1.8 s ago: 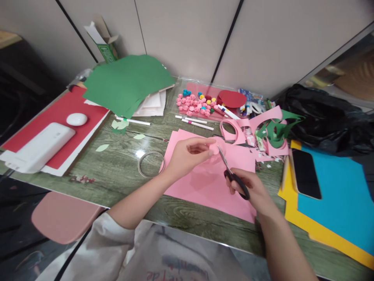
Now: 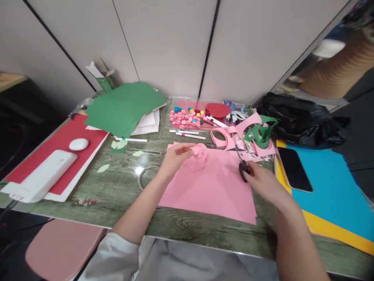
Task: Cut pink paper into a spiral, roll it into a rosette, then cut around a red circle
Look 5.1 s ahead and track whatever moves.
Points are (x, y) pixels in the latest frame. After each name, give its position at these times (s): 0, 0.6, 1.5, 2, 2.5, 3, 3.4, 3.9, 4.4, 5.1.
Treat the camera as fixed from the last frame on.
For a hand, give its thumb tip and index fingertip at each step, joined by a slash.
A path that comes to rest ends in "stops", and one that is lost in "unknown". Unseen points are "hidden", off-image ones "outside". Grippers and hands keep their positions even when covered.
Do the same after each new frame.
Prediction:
black-handled scissors: (241, 163) (243, 175) (239, 169) stops
pink paper spiral: (199, 155) (196, 159) (200, 161) (195, 168) (194, 169) (196, 169) (201, 164) (193, 170) (195, 172) (200, 174)
left hand: (194, 152)/(196, 147) (188, 156)/(188, 150) (193, 159)/(192, 158) (196, 168)/(198, 161) (193, 167)/(197, 160) (199, 169)/(199, 162) (194, 163)/(191, 164) (193, 168)/(197, 165) (192, 164)/(197, 166) (195, 174)/(200, 170)
right hand: (239, 170)/(243, 173) (239, 173)/(242, 168) (209, 166)/(210, 168) (206, 167)/(207, 163) (208, 166)/(207, 155) (201, 171)/(202, 167) (213, 164)/(213, 164) (200, 180)/(200, 174) (206, 173)/(198, 166) (218, 168)/(209, 161)

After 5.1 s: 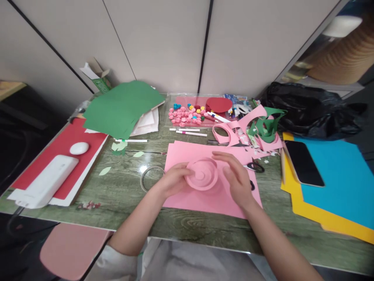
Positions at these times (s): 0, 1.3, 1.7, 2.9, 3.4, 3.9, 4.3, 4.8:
pink paper spiral: (202, 174) (204, 168) (210, 173) (206, 171) stops
thin tape roll: (153, 179) (153, 179) (153, 179) (154, 177) (154, 179) (174, 179) (184, 180) (183, 178)
left hand: (197, 174)/(202, 170) (199, 168)/(202, 159) (203, 175)/(201, 160) (163, 192)/(163, 178) (159, 192)/(159, 187) (173, 196)/(173, 195) (189, 196)/(191, 197) (190, 194)/(193, 194)

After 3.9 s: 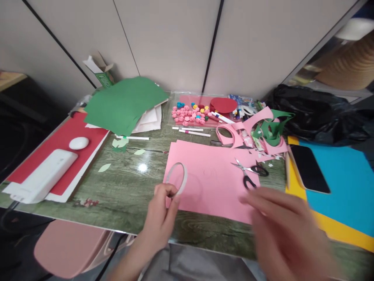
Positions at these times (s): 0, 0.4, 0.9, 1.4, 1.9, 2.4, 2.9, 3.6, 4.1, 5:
thin tape roll: (176, 180) (187, 181) (186, 179) (186, 183) (184, 191) (152, 171) (155, 173) stops
small white piece of tape: hidden hidden hidden hidden hidden (219, 178) (205, 193) (208, 198) (211, 208) (207, 173)
left hand: (175, 197)/(175, 196) (191, 197)/(194, 198) (193, 196)/(196, 196) (192, 201)/(195, 204) (190, 213)/(196, 212) (164, 181)/(162, 175) (205, 194)/(204, 198) (207, 198)/(205, 202) (202, 212)/(210, 203) (197, 191)/(202, 178)
right hand: (236, 208)/(229, 193) (209, 192)/(204, 187) (210, 189)/(205, 184) (206, 194)/(205, 196) (204, 201)/(202, 204) (229, 189)/(220, 180) (212, 211)/(205, 195) (217, 197)/(216, 194) (217, 211)/(220, 221) (211, 171)/(210, 173)

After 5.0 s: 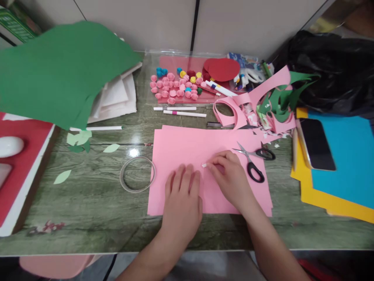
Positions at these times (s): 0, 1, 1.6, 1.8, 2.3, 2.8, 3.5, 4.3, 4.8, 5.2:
black-handled scissors: (252, 158) (252, 158) (252, 158) (252, 158) (252, 158) (252, 158) (252, 158) (252, 158) (256, 161) (260, 160)
left hand: (194, 193)/(199, 174) (196, 191)/(200, 171) (201, 185)/(204, 168) (200, 185)/(204, 168) (200, 183)/(204, 170) (201, 183)/(205, 170) (190, 156)/(187, 148) (196, 150)/(195, 151) (196, 148)/(195, 154) (198, 150)/(198, 156)
right hand: (210, 164)/(208, 167) (210, 164)/(208, 167) (215, 158)/(212, 167) (224, 155)/(224, 164) (209, 162)/(212, 161) (214, 161)/(215, 160) (212, 149)/(206, 145) (229, 151)/(224, 144) (262, 173)/(266, 164) (273, 170)/(263, 166)

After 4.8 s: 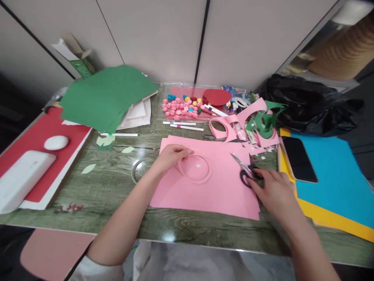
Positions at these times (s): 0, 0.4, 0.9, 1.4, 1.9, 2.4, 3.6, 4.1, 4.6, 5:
black-handled scissors: (245, 169) (242, 164) (229, 170) (229, 174) (228, 176) stops
right hand: (248, 178)/(253, 171) (248, 170)/(243, 168) (228, 175)/(228, 181) (227, 181)/(232, 187) (229, 182)/(233, 188) (228, 182)/(233, 188) (227, 183)/(234, 190) stops

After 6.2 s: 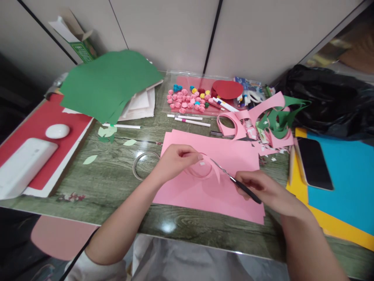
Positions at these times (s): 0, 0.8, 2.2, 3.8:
black-handled scissors: (235, 180) (235, 181) (234, 183) (275, 148)
right hand: (236, 186)/(247, 195) (235, 186)/(246, 196) (234, 187)/(245, 197) (272, 153)/(274, 157)

